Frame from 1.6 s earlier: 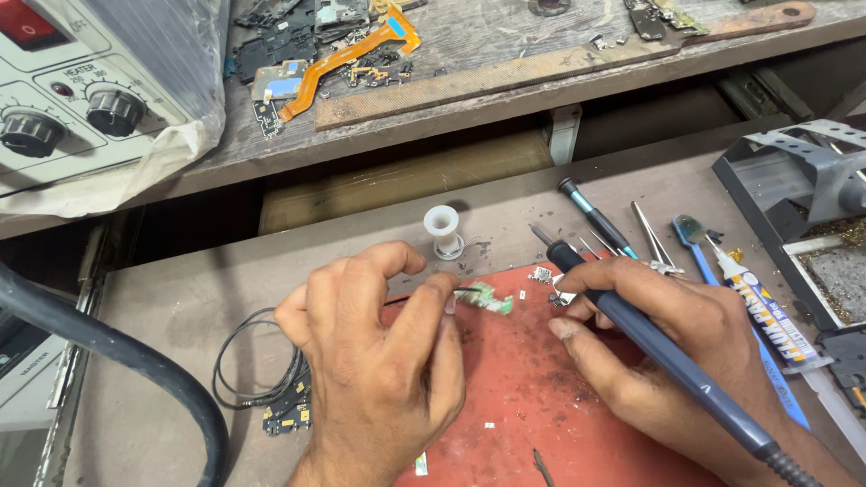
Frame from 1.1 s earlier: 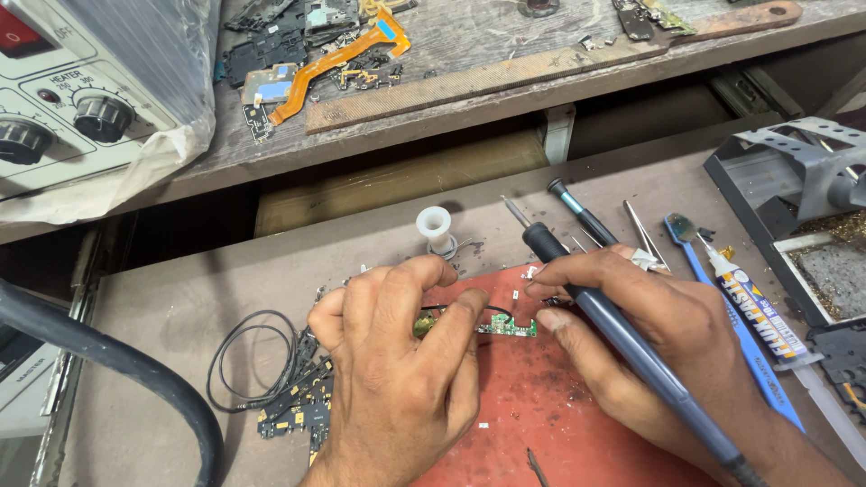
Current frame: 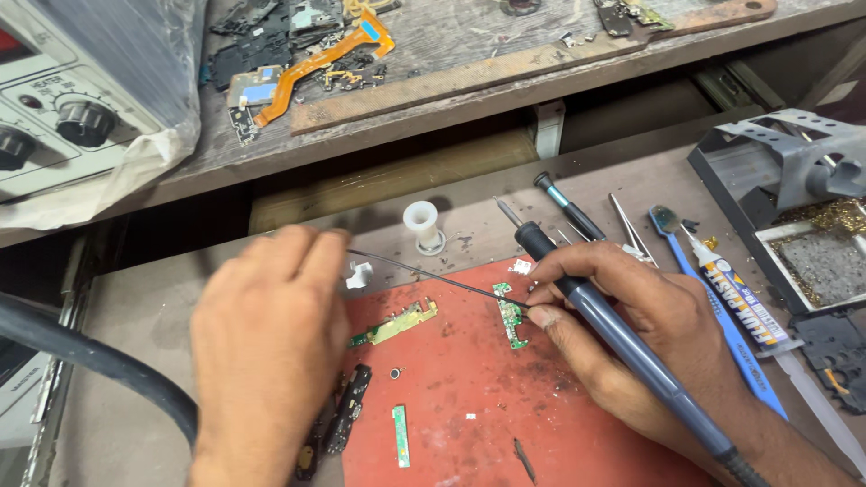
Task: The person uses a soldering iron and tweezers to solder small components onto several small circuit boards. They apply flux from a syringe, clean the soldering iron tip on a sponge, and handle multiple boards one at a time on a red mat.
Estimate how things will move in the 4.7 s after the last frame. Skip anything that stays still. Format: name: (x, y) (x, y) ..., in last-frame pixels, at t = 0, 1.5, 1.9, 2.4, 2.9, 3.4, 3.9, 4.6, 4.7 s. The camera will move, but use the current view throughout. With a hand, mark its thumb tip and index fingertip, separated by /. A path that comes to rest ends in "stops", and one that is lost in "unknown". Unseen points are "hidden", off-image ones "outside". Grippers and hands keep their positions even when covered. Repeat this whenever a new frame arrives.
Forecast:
blue soldering iron: (620, 338) (641, 319) (634, 326) (629, 328) (631, 328) (600, 344) stops
thin black cable with plug: (426, 275) (468, 276) (409, 288) (384, 217) (387, 211) (437, 290) (468, 295) (451, 252) (448, 251)
left hand: (329, 288)/(337, 244) (150, 228)/(200, 191) (335, 273)/(326, 218) (397, 308)/(415, 278) (402, 300)/(410, 280) (360, 294)/(382, 252) (438, 331)/(452, 313) (419, 302)/(439, 269) (419, 309)/(439, 274)
right hand: (537, 311)/(537, 277) (574, 300)/(575, 253) (563, 304)/(563, 259) (553, 303)/(554, 253) (563, 297)/(565, 262) (549, 323)/(535, 291) (550, 320)/(541, 291) (544, 329)/(537, 297) (544, 328)/(540, 295)

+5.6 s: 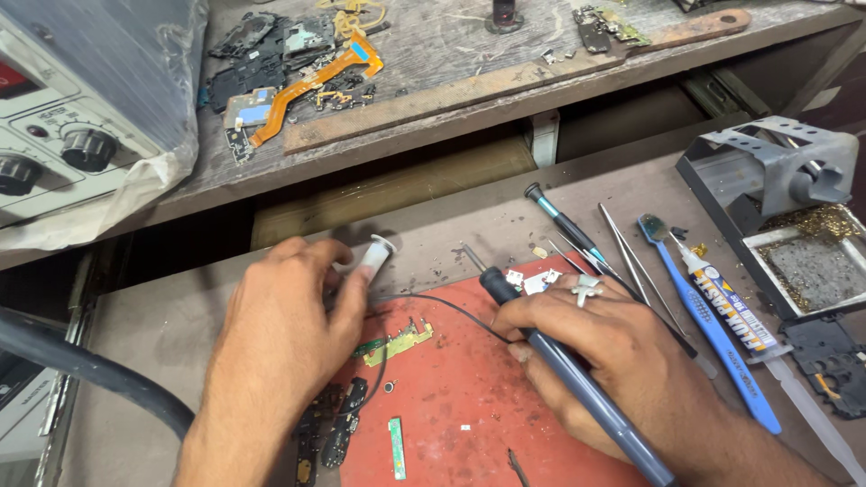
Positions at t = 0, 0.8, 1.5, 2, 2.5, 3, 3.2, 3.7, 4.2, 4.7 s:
blue soldering iron: (568, 371) (581, 360) (586, 356) (671, 314) (716, 316) (717, 351) (713, 352) (701, 352) (730, 346) (744, 324)
thin black cable with plug: (413, 296) (467, 303) (446, 389) (461, 406) (478, 412) (494, 401) (494, 397) stops
white solder wire spool: (371, 260) (438, 238) (448, 245) stops
left hand: (355, 276)/(343, 262) (438, 246)/(436, 202) (459, 259)/(437, 191) (416, 270)/(460, 221) (458, 290)/(482, 258) (473, 313)/(485, 278) (475, 320)/(487, 285) (474, 329)/(494, 288) (465, 334)/(485, 305) (466, 337)/(489, 304)
right hand: (523, 357)/(501, 325) (534, 346)/(523, 315) (529, 357)/(522, 300) (594, 276)/(586, 217) (660, 298)/(641, 228) (632, 336)/(616, 295) (625, 334)/(611, 302) (618, 337)/(604, 305) (643, 332)/(627, 314) (674, 309)/(648, 311)

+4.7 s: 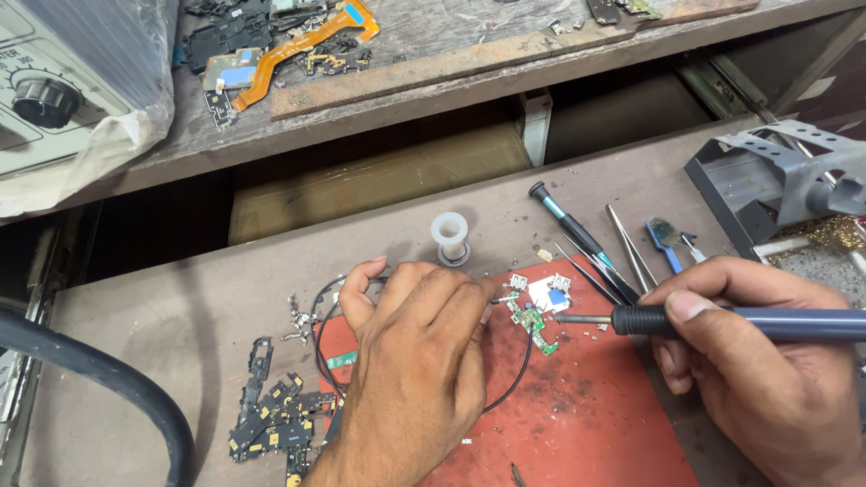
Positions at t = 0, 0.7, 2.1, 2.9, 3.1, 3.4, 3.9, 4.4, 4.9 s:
blue soldering iron: (758, 325) (825, 289) outside outside outside outside outside (804, 343) (744, 381)
thin black cable with plug: (505, 394) (507, 390) (440, 233) (432, 231) (428, 230) (432, 230) (609, 347) (457, 381) (355, 318)
left hand: (469, 329)/(496, 295) (469, 329)/(494, 297) (808, 182)/(823, 152) (811, 178)/(821, 154) (810, 181)/(815, 159) (814, 180)/(819, 159) (682, 169)/(719, 92) (434, 281)/(408, 268) (467, 322)/(491, 290)
right hand: (684, 307)/(657, 308) (749, 264)/(761, 239) outside outside outside outside outside (765, 321)/(710, 282) (663, 352)/(652, 313)

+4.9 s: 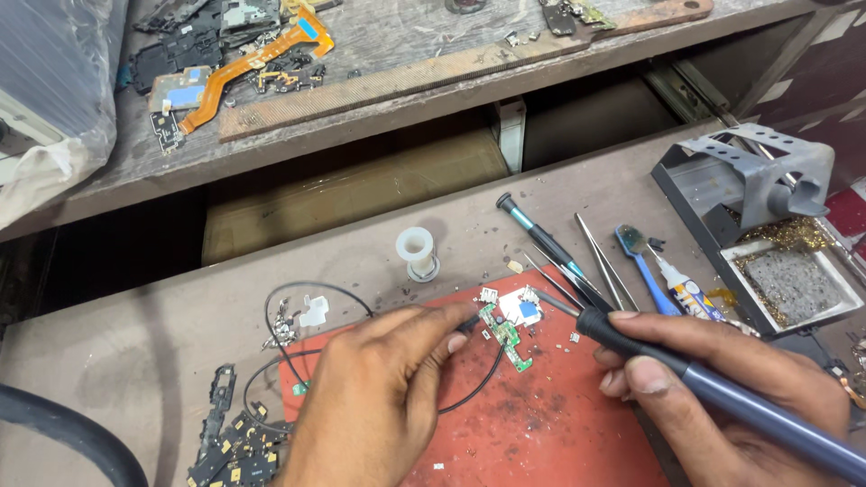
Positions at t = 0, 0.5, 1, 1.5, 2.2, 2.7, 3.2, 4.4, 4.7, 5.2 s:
blue soldering iron: (717, 390) (726, 389) (718, 389) (711, 386) (709, 388) (707, 389) (706, 389) (700, 392) stops
left hand: (441, 343)/(464, 309) (451, 329)/(443, 333) (448, 329)/(440, 333) (449, 329)/(441, 332) (450, 328)/(442, 332) (450, 329)/(442, 329) (450, 329)/(442, 330) (451, 327)/(443, 331) (449, 329)/(441, 333) (449, 325)/(448, 312)
right hand: (638, 363)/(626, 324) (658, 358)/(642, 313) (656, 357)/(637, 313) (646, 356)/(629, 309) (640, 354)/(625, 312) (642, 357)/(626, 311) (640, 355)/(627, 312) (632, 362)/(621, 317) stops

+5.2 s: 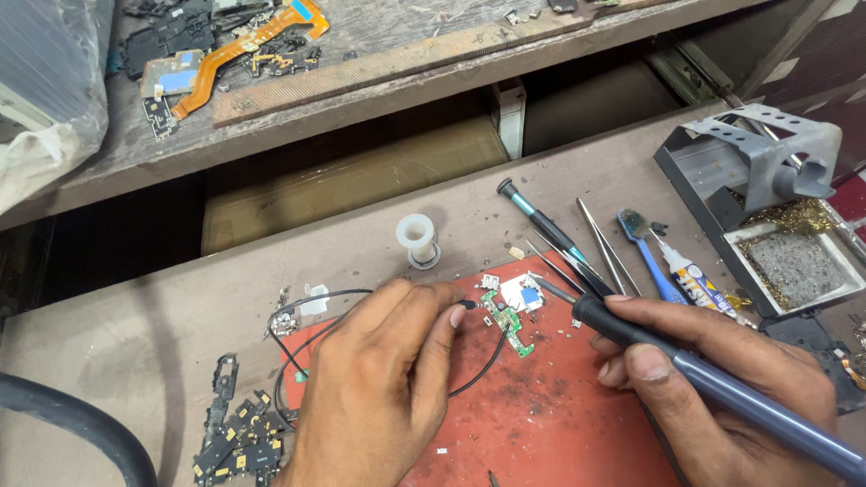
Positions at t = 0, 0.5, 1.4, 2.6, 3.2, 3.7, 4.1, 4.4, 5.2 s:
blue soldering iron: (704, 377) (702, 379) (697, 394) (718, 389) (748, 374) (761, 377) (765, 369) (783, 358) (781, 358)
thin black cable with plug: (319, 329) (446, 397) (318, 336) (307, 329) (287, 331) (461, 395) stops
white solder wire spool: (418, 241) (418, 241) (418, 241) (418, 241) (418, 241) (418, 241) (440, 251) (490, 316) (509, 337)
left hand: (451, 311)/(450, 299) (410, 289)/(412, 275) (458, 336)/(473, 304) (467, 333)/(468, 314) (451, 333)/(449, 318) (429, 287)/(407, 211) (425, 269)/(438, 217) (464, 311)/(480, 256) (481, 337)/(510, 277)
right hand: (639, 350)/(628, 306) (637, 347)/(624, 308) (607, 366)/(620, 314) (633, 354)/(637, 325) (700, 344)/(657, 340) (710, 344)/(670, 334) (706, 338)/(671, 328) (736, 333)/(687, 322) (737, 331)/(685, 328)

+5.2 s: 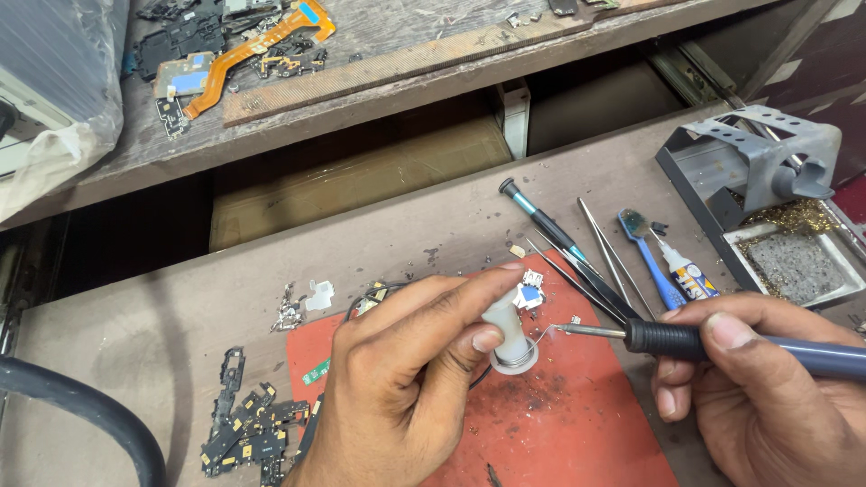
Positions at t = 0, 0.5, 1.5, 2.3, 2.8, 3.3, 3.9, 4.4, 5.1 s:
thin black cable with plug: (479, 379) (479, 379) (479, 379) (360, 292) (349, 316) (346, 327) (361, 336) (352, 338) hidden
small green notched circuit board: (511, 322) (511, 322) (511, 322) (511, 322) (508, 324) (490, 316) (484, 302) (480, 309) (469, 303)
white solder wire spool: (507, 331) (483, 302) (435, 244) stops
left hand: (479, 331)/(508, 272) (458, 302)/(480, 247) (419, 261)/(389, 202) (465, 365)/(453, 338) (524, 360)/(470, 324) (505, 345)/(470, 328) (501, 342)/(472, 328) (504, 339)/(452, 339) (481, 324)/(439, 315)

